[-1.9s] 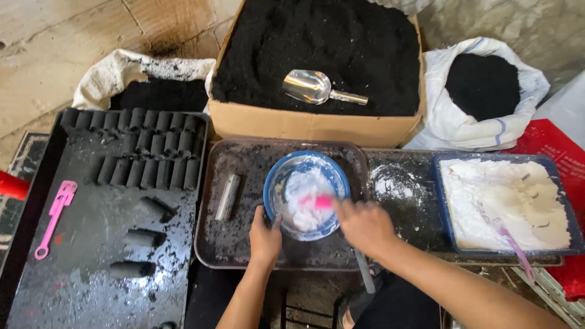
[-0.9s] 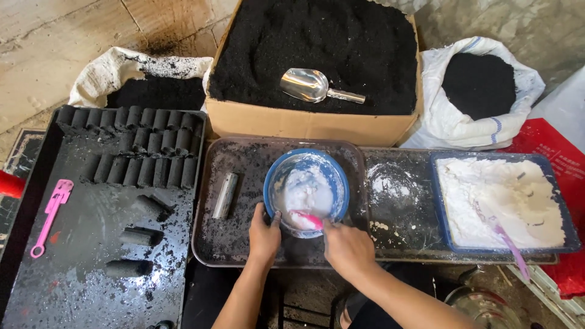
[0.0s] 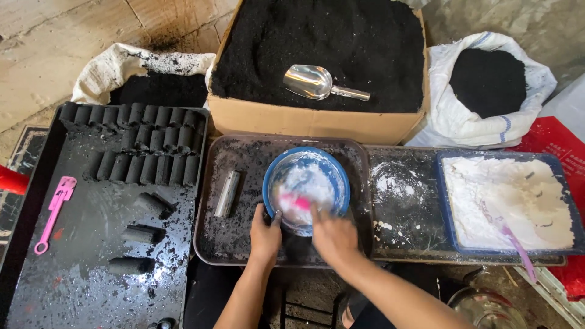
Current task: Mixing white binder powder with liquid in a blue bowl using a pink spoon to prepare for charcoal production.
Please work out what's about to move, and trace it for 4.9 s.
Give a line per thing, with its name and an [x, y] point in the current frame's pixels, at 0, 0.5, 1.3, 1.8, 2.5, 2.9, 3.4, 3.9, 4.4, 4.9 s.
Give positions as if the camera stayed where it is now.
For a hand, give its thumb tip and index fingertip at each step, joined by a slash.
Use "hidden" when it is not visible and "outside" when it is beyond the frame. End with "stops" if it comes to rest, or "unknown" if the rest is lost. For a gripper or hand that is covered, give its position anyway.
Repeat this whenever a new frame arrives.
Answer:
pink plastic mixing spoon: [303, 203] [329, 205] [303, 213] [322, 172] [323, 205] [296, 191] [324, 196] [324, 200] [301, 182] [332, 181]
left hand: [280, 208]/[278, 203] [279, 209]/[277, 205] [281, 210]/[281, 203] [283, 208]/[263, 204] [281, 209]/[265, 202] [282, 208]/[265, 201] [280, 206]/[261, 203] stops
right hand: [320, 227]/[311, 207] [344, 228]/[336, 214] [326, 231]/[310, 205] [336, 192]/[332, 179] [340, 222]/[331, 210] [311, 208]/[303, 192] [340, 219]/[335, 202] [335, 223]/[329, 210] [308, 198]/[309, 192] [343, 199]/[348, 189]

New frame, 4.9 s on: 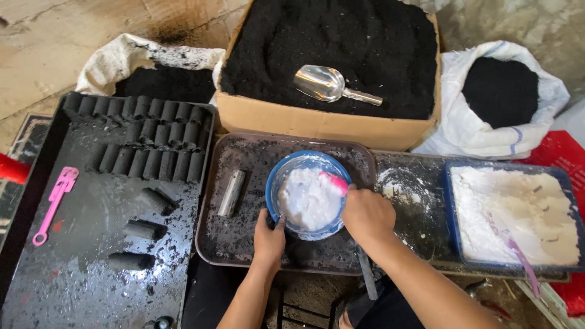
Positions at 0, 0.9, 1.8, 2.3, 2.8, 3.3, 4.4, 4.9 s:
pink plastic mixing spoon: [340, 185] [332, 179] [319, 183] [318, 217] [302, 183] [328, 220] [339, 213] [333, 220]
left hand: [287, 210]/[267, 205] [284, 216]/[266, 206] [287, 211]/[276, 202] [282, 214]/[277, 206] [291, 213]/[277, 202] [290, 213]/[269, 205] [292, 218]/[290, 209] [292, 217]/[284, 208]
right hand: [351, 203]/[356, 193] [354, 198]/[347, 177] [340, 190]/[327, 179] [337, 223]/[327, 215] [324, 192]/[309, 179] [347, 221]/[338, 216] [342, 234]/[340, 221] [350, 238]/[338, 228]

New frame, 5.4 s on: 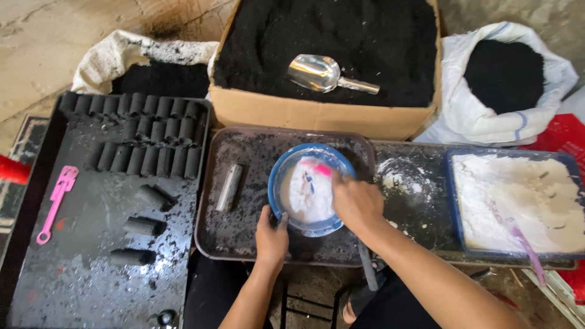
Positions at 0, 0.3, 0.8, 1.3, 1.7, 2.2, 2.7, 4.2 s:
pink plastic mixing spoon: [324, 171] [312, 186] [330, 201] [342, 207] [338, 212] [323, 210] [333, 192] [315, 203]
right hand: [340, 192]/[335, 179] [329, 209]/[321, 192] [353, 212]/[338, 200] [350, 231]/[349, 219] [341, 236]/[346, 236] [328, 226]/[330, 230] [335, 203]/[335, 204] [322, 214]/[334, 211]

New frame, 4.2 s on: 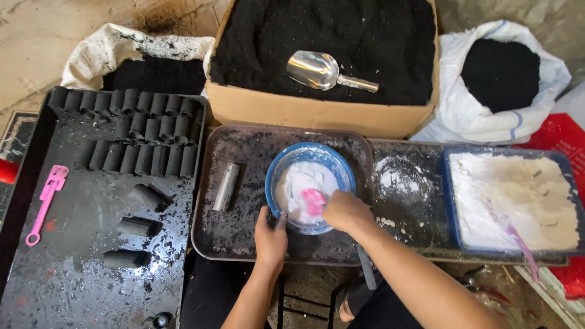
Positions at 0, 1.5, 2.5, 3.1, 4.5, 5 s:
pink plastic mixing spoon: [316, 202] [300, 205] [328, 211] [305, 212] [307, 212] [306, 172]
right hand: [323, 212]/[335, 209] [320, 217]/[313, 199] [350, 222]/[340, 209] [327, 229]/[314, 206] [331, 227]/[317, 204] [314, 186]/[322, 176]

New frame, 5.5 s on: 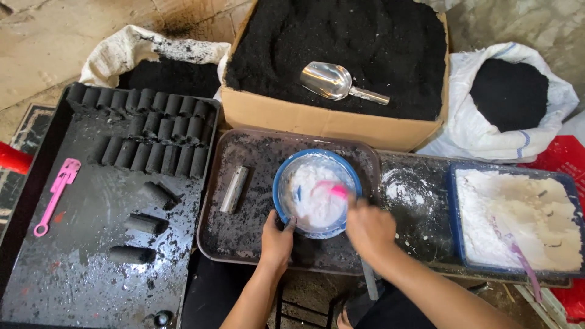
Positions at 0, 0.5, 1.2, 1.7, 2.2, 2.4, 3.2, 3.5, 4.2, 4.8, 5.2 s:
pink plastic mixing spoon: [338, 191] [312, 211] [323, 199] [332, 180] [339, 211] [322, 215] [311, 185] [323, 220] [315, 208] [321, 171] [325, 221]
right hand: [356, 210]/[355, 196] [344, 224]/[323, 207] [340, 203]/[344, 211] [347, 194]/[348, 192] [354, 235]/[353, 236] [337, 236]/[337, 239] [328, 201]/[324, 189] [347, 228]/[333, 214] [334, 217]/[324, 210] [339, 180]/[334, 169] [355, 229]/[328, 210]

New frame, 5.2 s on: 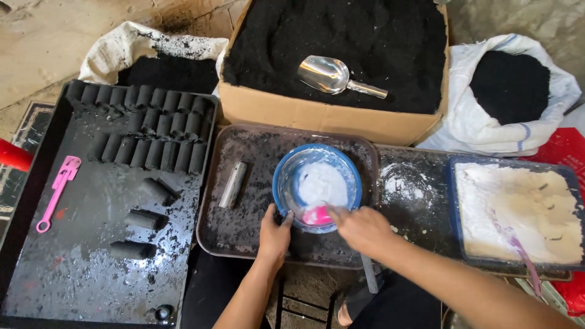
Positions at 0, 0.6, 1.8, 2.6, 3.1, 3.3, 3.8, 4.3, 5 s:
pink plastic mixing spoon: [322, 215] [307, 175] [341, 186] [322, 196] [315, 168] [313, 172] [323, 203] [316, 167] [328, 182]
left hand: [291, 212]/[276, 202] [293, 213]/[284, 201] [295, 213]/[291, 203] [294, 209]/[290, 203] [292, 212]/[275, 205] [291, 214]/[274, 207] [293, 210]/[283, 202] [292, 210]/[280, 202] [294, 210]/[287, 204]
right hand: [352, 223]/[325, 204] [338, 180]/[310, 164] [343, 197]/[342, 193] [330, 209]/[336, 212] [330, 181]/[329, 180] [327, 186]/[325, 176] [335, 211]/[341, 209] [329, 178]/[328, 169] [337, 194]/[345, 196]

